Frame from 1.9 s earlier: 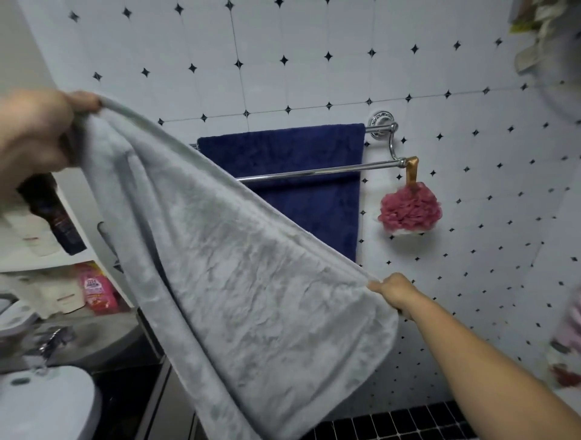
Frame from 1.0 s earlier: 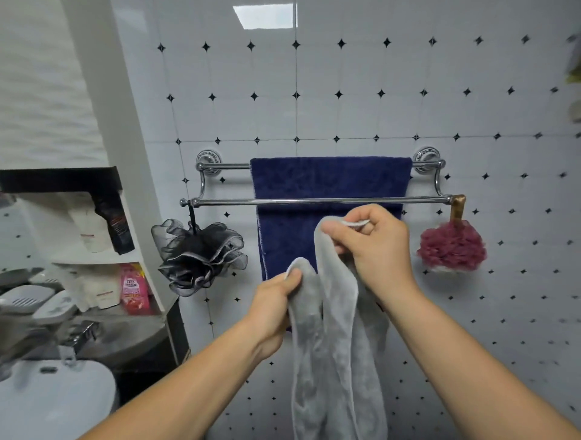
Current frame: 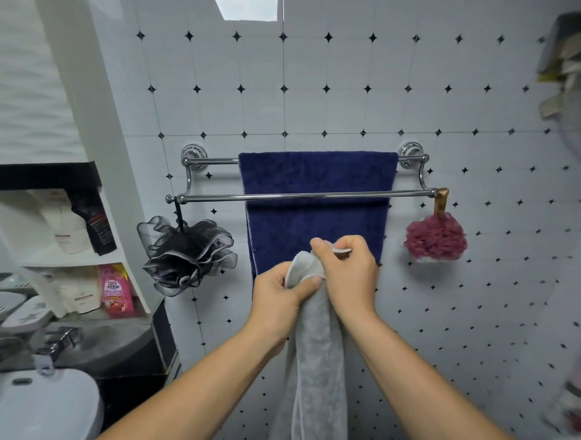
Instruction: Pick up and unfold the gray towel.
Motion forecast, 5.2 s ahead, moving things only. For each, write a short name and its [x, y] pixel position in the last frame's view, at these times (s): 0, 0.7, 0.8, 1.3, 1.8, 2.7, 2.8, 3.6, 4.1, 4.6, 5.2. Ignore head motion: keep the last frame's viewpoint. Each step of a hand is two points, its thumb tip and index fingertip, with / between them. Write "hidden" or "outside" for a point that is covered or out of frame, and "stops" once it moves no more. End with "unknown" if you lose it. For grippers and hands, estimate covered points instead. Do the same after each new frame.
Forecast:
gray towel: [317, 367] [301, 355] [300, 361] [297, 365] [282, 348] [275, 345] [279, 344] [308, 354] [300, 365] [297, 361] [294, 350]
left hand: [318, 280]/[317, 275] [280, 249]/[299, 265] [282, 251]/[301, 266] [286, 276]/[285, 282] [228, 228]/[236, 241] [205, 241]/[211, 230] [205, 246]/[216, 229] [210, 245]/[217, 246] [213, 265]/[217, 267] [202, 238]/[203, 243] [202, 247]/[202, 240]
right hand: [316, 238]/[331, 250] [298, 266]/[298, 270] [289, 268]/[290, 272] [279, 267]/[287, 272] [351, 361]/[355, 363] [375, 291]/[393, 288] [379, 286]/[388, 275] [401, 254]/[405, 253] [406, 261]/[408, 265] [402, 252]/[393, 252] [428, 234]/[419, 231]

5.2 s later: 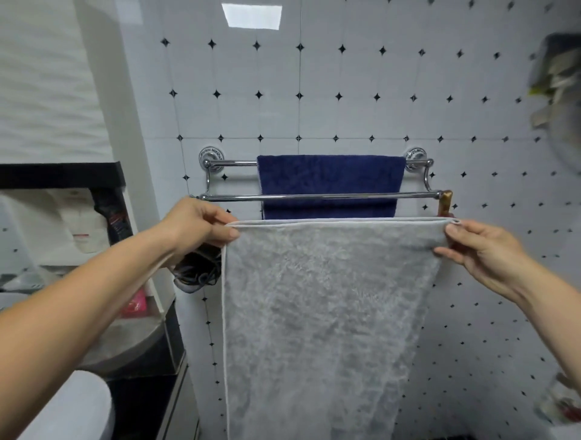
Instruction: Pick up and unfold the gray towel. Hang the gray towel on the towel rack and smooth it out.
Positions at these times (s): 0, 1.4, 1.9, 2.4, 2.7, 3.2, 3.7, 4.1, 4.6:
gray towel: [325, 336] [323, 339] [317, 349] [326, 335] [342, 284] [338, 244] [340, 251] [337, 256] [336, 273]
left hand: [233, 241]/[236, 234] [223, 213]/[222, 214] [234, 241]/[231, 242] [255, 239]/[254, 246] [272, 218]/[271, 222] [274, 206]/[275, 193] [283, 186]/[275, 188] [280, 189]/[268, 203] [281, 186]/[280, 199]
right hand: [443, 228]/[434, 226] [431, 218]/[428, 220] [422, 239]/[422, 243] [428, 261]/[426, 254] [420, 229]/[422, 227] [397, 202]/[397, 187] [395, 187]/[404, 182] [399, 182]/[403, 202] [400, 193]/[400, 209]

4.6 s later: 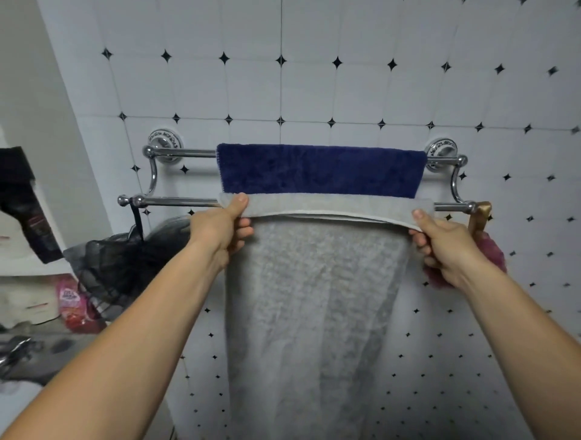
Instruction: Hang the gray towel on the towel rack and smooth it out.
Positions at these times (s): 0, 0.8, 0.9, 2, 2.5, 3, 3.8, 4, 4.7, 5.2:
gray towel: [313, 318] [320, 298] [320, 303] [323, 309] [326, 293] [319, 284] [303, 287] [310, 286] [314, 287] [316, 289]
left hand: [245, 191]/[243, 208] [245, 392]/[243, 410] [245, 405]/[241, 426] [243, 311]/[234, 301] [244, 201]/[239, 218] [213, 171]/[213, 189] [211, 175]/[203, 195] [221, 192]/[213, 208] [229, 243]/[220, 242] [224, 206]/[214, 202]
right hand: [415, 207]/[412, 230] [393, 394]/[398, 427] [386, 403]/[388, 433] [394, 301]/[394, 310] [411, 214]/[404, 208] [421, 194]/[406, 191] [423, 203]/[427, 207] [421, 201]/[419, 210] [408, 241]/[412, 239] [420, 203]/[423, 212]

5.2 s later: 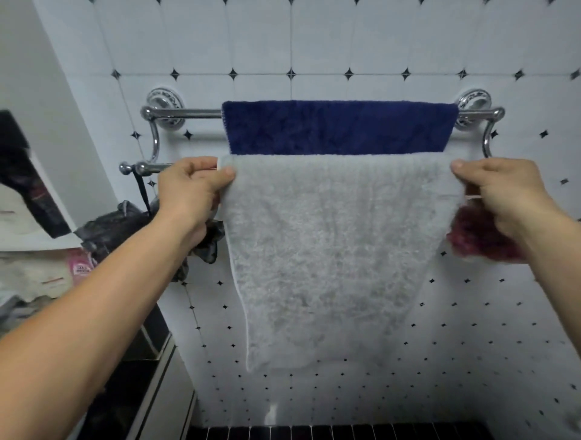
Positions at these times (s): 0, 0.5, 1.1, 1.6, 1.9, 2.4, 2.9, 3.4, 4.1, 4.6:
gray towel: [334, 256] [336, 265] [328, 252] [333, 253] [330, 256] [326, 255] [312, 241] [317, 248] [323, 238] [309, 234]
left hand: [233, 169]/[222, 166] [232, 190]/[212, 181] [248, 200]/[248, 198] [257, 232]/[252, 221] [249, 225]/[248, 217] [237, 222]/[238, 214] [235, 216]/[230, 224] [256, 261]/[251, 248] [264, 322]/[260, 311] [254, 353]/[252, 343]
right hand: [450, 160]/[452, 171] [428, 198]/[451, 200] [408, 219]/[408, 216] [461, 206]/[422, 201] [412, 227]/[401, 220] [402, 261]/[389, 266] [405, 344]/[404, 349] [409, 305]/[411, 283] [373, 338]/[371, 316] [374, 359]/[378, 353]

